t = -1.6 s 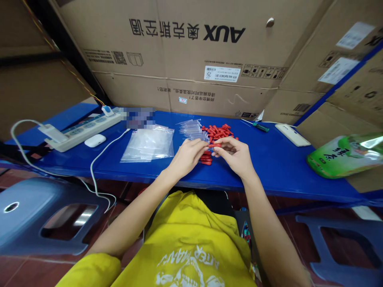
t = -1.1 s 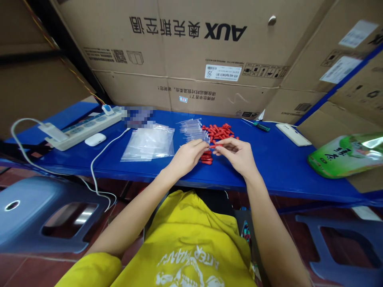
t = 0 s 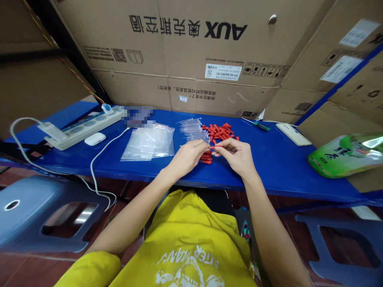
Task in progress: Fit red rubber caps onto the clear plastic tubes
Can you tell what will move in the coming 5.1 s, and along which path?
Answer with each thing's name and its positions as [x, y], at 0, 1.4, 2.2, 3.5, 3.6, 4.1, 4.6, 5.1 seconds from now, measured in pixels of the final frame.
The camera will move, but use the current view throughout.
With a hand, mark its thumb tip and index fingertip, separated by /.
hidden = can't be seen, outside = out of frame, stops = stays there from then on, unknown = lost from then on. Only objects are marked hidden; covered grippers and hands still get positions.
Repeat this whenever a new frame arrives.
clear plastic tube: [209, 148] [200, 149] [197, 146] hidden hidden hidden hidden hidden
left hand: [208, 149]/[210, 152] [200, 145]/[203, 146] [194, 145]/[202, 143] [202, 142]/[206, 136] [206, 145]/[211, 136] [202, 144]/[207, 143] [202, 143]/[204, 146] [205, 145]/[206, 149]
right hand: [214, 149]/[217, 148] [207, 149]/[208, 149] [211, 151]/[207, 149] [222, 141]/[220, 143] [221, 141]/[220, 142] [221, 144]/[220, 141] [225, 144]/[217, 139] [224, 146]/[218, 141]

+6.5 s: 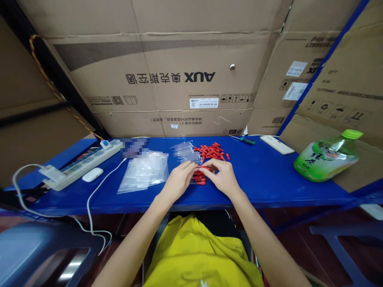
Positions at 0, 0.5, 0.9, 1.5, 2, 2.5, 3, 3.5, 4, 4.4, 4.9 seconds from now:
right hand: [200, 169]/[202, 170] [200, 170]/[202, 171] [200, 170]/[201, 170] [204, 168]/[204, 167] [202, 170]/[203, 167] [204, 169]/[204, 166] [204, 169]/[204, 166] [203, 170]/[204, 168] [202, 171]/[203, 169] [204, 166]/[205, 163] [204, 169]/[205, 168]

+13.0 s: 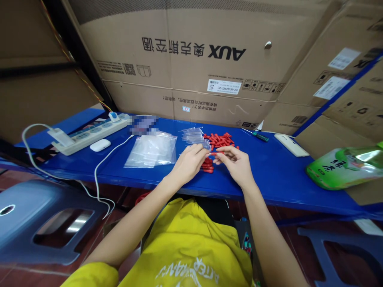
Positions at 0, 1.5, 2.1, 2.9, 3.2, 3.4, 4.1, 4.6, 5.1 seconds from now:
left hand: [209, 155]/[209, 156] [209, 159]/[209, 161] [203, 154]/[205, 153] [201, 153]/[204, 153] [204, 153]/[205, 155] [206, 155]/[207, 156] [208, 160]/[207, 166] [207, 161]/[207, 167] [212, 161]/[212, 168]
right hand: [216, 154]/[216, 152] [214, 159]/[214, 157] [213, 156]/[212, 154] [213, 155]/[212, 154] [217, 153]/[216, 148] [216, 154]/[215, 154] [218, 158]/[218, 158] stops

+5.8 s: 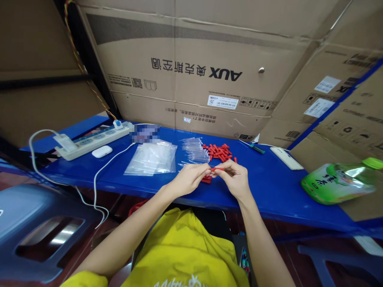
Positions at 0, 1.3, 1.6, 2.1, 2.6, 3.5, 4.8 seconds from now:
red rubber cap: [214, 170] [214, 170] [214, 171] [215, 168] [218, 167] [217, 169] [207, 163]
clear plastic tube: [210, 170] [210, 170] [210, 171] [210, 168] [212, 168] [212, 170] [202, 163]
left hand: [210, 173]/[209, 179] [209, 171]/[208, 175] [209, 172]/[207, 176] [210, 170]/[210, 172] [209, 170]/[208, 174] [210, 171]/[208, 176] [201, 163]/[202, 163]
right hand: [215, 170]/[216, 171] [216, 171]/[217, 171] [216, 171]/[217, 171] [216, 169]/[217, 167] [220, 168]/[221, 168] [219, 170]/[221, 170] [211, 166]/[209, 163]

